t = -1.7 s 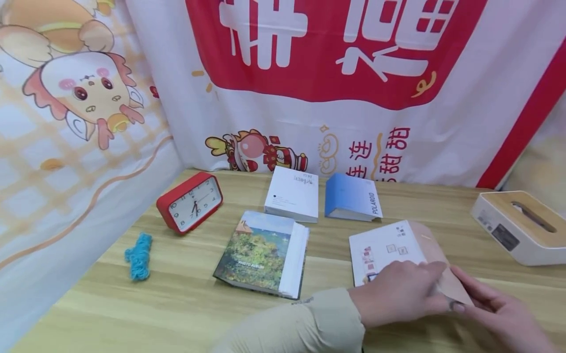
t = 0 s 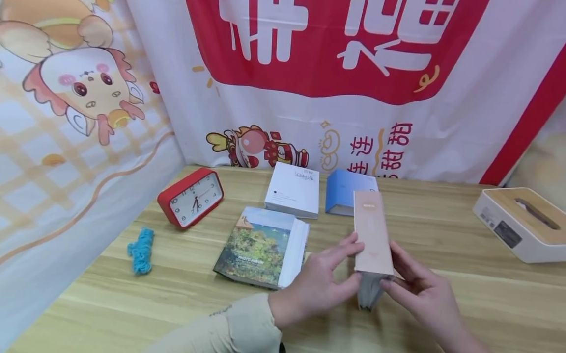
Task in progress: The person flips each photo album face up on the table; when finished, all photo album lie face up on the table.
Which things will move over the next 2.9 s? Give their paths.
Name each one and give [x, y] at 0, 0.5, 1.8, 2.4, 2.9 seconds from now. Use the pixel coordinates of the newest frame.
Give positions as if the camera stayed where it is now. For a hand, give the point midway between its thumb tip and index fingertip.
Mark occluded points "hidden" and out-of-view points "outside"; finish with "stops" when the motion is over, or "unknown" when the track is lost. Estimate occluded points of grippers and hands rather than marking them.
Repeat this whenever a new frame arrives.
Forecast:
pink and white photo album: [372, 247] [376, 247] [358, 247] [353, 249] [353, 254]
left hand: [358, 259] [383, 260] [372, 258] [349, 256] [325, 269]
right hand: [380, 260] [382, 263] [372, 281] [378, 277] [373, 276]

